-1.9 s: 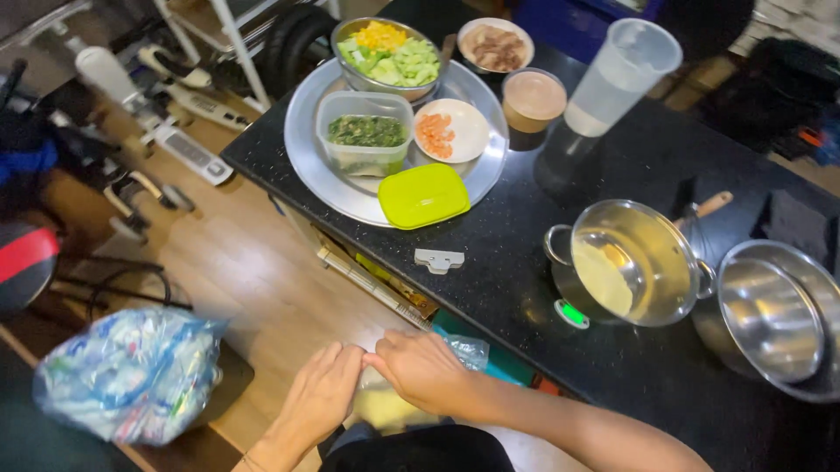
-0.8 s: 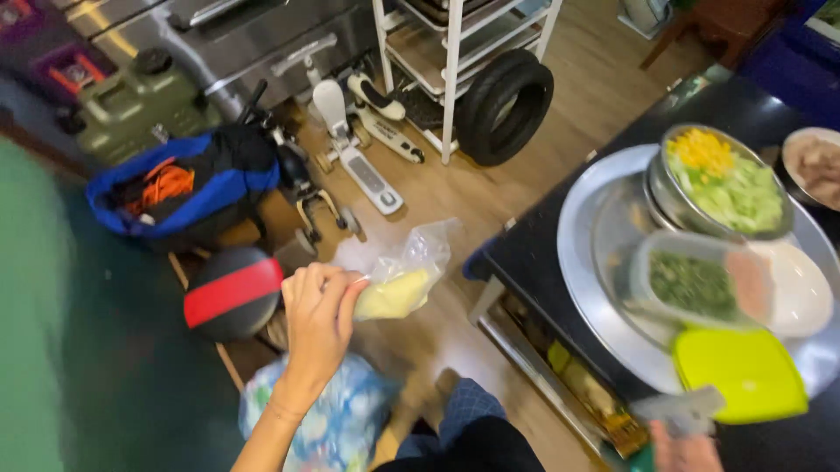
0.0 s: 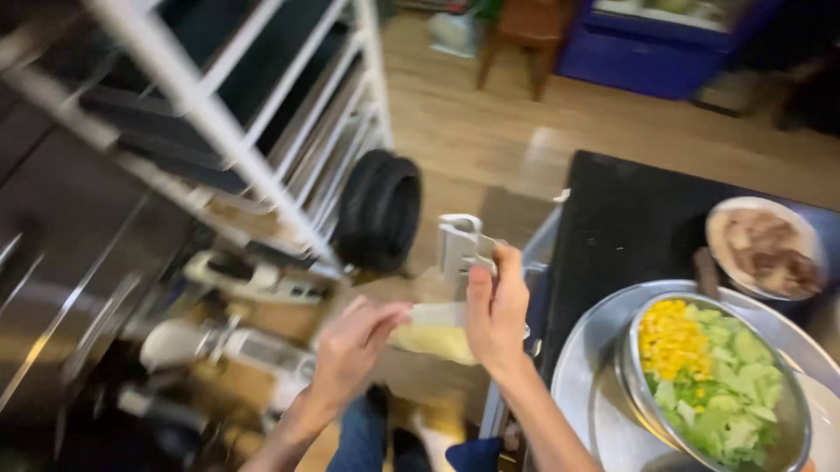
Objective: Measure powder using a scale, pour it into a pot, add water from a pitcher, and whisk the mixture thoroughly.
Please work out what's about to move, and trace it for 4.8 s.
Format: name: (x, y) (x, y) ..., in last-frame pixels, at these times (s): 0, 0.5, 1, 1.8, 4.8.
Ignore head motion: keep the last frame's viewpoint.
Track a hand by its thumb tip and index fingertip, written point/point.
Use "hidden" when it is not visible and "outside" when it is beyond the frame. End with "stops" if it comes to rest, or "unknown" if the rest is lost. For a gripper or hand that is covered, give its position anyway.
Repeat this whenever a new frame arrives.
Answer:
clear plastic bag of yellow powder: (436, 336) (480, 122) outside (702, 78) hidden
white bag clip: (466, 249) (496, 81) outside (736, 78) hidden
clear plastic pitcher: outside outside outside outside (427, 454)
left hand: (404, 321)/(408, 306) (475, 99)/(470, 91) outside (755, 47)/(757, 51) (504, 390)/(492, 410)
right hand: (490, 265)/(500, 246) (512, 78)/(517, 83) outside (698, 105)/(689, 117) outside

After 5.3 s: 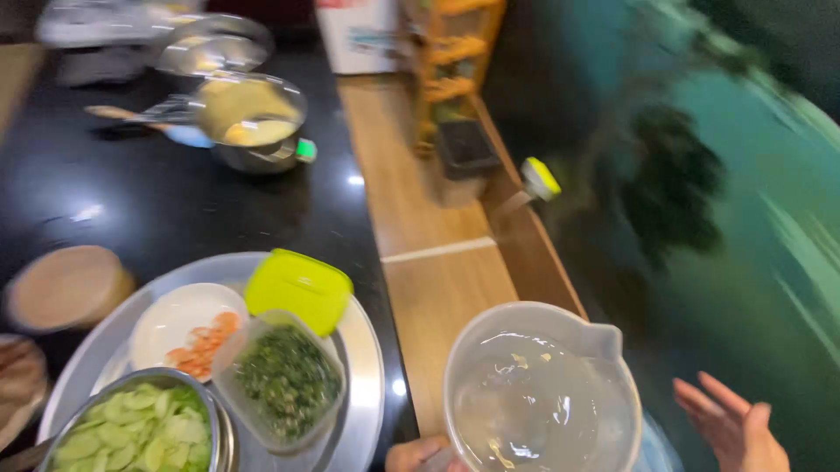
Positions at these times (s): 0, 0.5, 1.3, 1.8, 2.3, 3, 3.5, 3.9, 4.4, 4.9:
clear plastic pitcher: (358, 408) (399, 185) (315, 154) (307, 94) (305, 80) (309, 61) (302, 60) (290, 66) (279, 61) (269, 65)
wire whisk with black handle: (155, 118) (155, 118) (159, 101) (157, 147) (122, 38) outside outside outside outside outside
right hand: (759, 396)/(694, 374) (556, 141)/(540, 158) (149, 86)/(140, 83) (148, 143)/(100, 120) (104, 11)/(111, 21) outside outside outside outside outside

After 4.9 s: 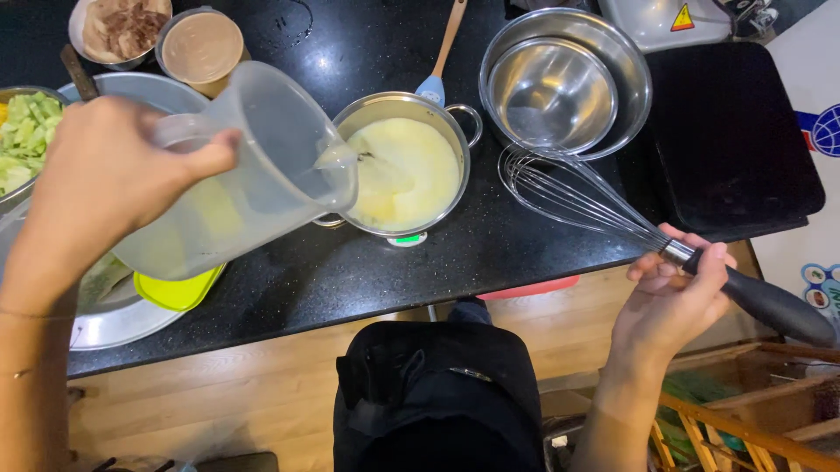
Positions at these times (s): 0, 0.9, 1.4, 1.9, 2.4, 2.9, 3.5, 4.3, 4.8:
clear plastic pitcher: (243, 177) (273, 157) (279, 154) (243, 102) (256, 73) (278, 141) (287, 133) (311, 8) (315, 27)
wire whisk with black handle: (656, 240) (640, 228) (643, 217) (638, 209) (634, 201) (628, 211) (626, 205) (492, 159) (403, 187)
left hand: (236, 149)/(171, 161) (286, 131)/(215, 131) (304, 133)/(233, 129) (165, 56)/(146, 88) outside/(108, 34) (284, 111)/(224, 111) (264, 109)/(228, 111) outside/(269, 25) (273, 44)/(288, 75)
right hand: (726, 251)/(692, 244) (705, 235)/(677, 228) (706, 221)/(675, 211) (704, 211)/(673, 206) (697, 199)/(669, 194) (685, 204)/(661, 201) (685, 200)/(662, 197) (530, 148)/(519, 145) (405, 188)/(407, 180)

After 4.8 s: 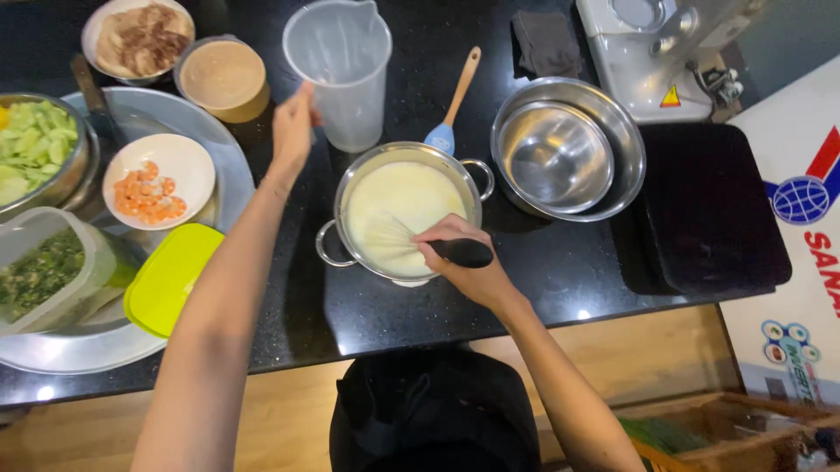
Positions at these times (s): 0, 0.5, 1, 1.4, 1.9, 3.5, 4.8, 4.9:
clear plastic pitcher: (341, 72) (346, 89) stops
wire whisk with black handle: (427, 244) (476, 218) (471, 195) (666, 191) outside (826, 195) (821, 216) (823, 201)
steel pot with two handles: (407, 212) (409, 216) (411, 217) (565, 203) (789, 178) (782, 178) stops
left hand: (302, 88)/(311, 116) (327, 244)/(342, 261) (322, 221)/(330, 240) (427, 187)/(431, 224) (693, 174)/(674, 197) (760, 337)/(764, 329) (626, 246)/(630, 243) (626, 250)/(630, 247)
right hand: (429, 244)/(430, 237) (483, 200)/(483, 191) (490, 166)/(489, 150) (713, 146)/(680, 137) outside (830, 184)/(831, 184) (825, 203)/(823, 202) (814, 198)/(813, 194)

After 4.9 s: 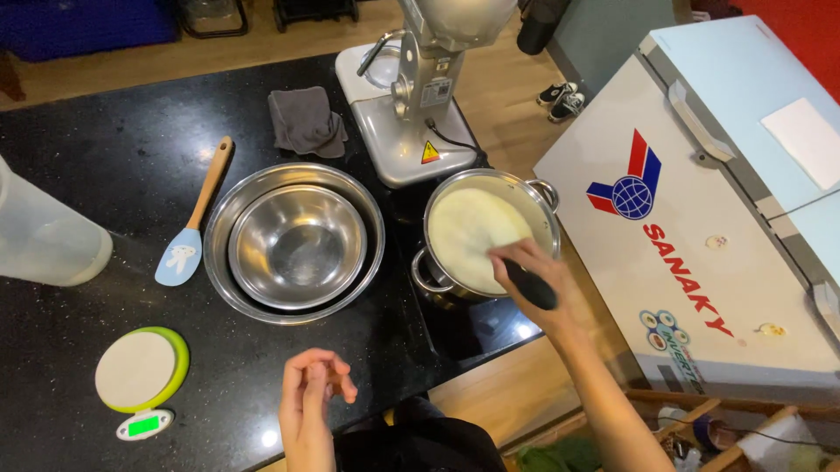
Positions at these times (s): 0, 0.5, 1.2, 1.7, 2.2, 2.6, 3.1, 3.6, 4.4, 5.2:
clear plastic pitcher: (42, 231) (42, 231) (42, 231) (42, 231) (42, 231) (42, 231) (42, 231) (42, 231) (1, 170) (44, 95)
wire whisk with black handle: (504, 266) (502, 265) (493, 243) (507, 232) (524, 227) (554, 216) (562, 218) (520, 289) (506, 280) (516, 265)
left hand: (313, 369)/(328, 358) (338, 353)/(342, 342) (419, 269)/(423, 281) (418, 267)/(424, 280) (417, 269)/(426, 281) (414, 266)/(425, 274) (414, 265)/(425, 274) (199, 314)/(196, 302) (21, 202)/outside (130, 224)/(134, 220)
right hand: (495, 265)/(496, 261) (492, 258)/(491, 257) (488, 231)/(487, 241) (498, 224)/(499, 238) (526, 218)/(515, 224) (548, 214)/(546, 222) (560, 202)/(550, 217) (527, 276)/(522, 278) (502, 266)/(511, 266) (521, 255)/(511, 257)

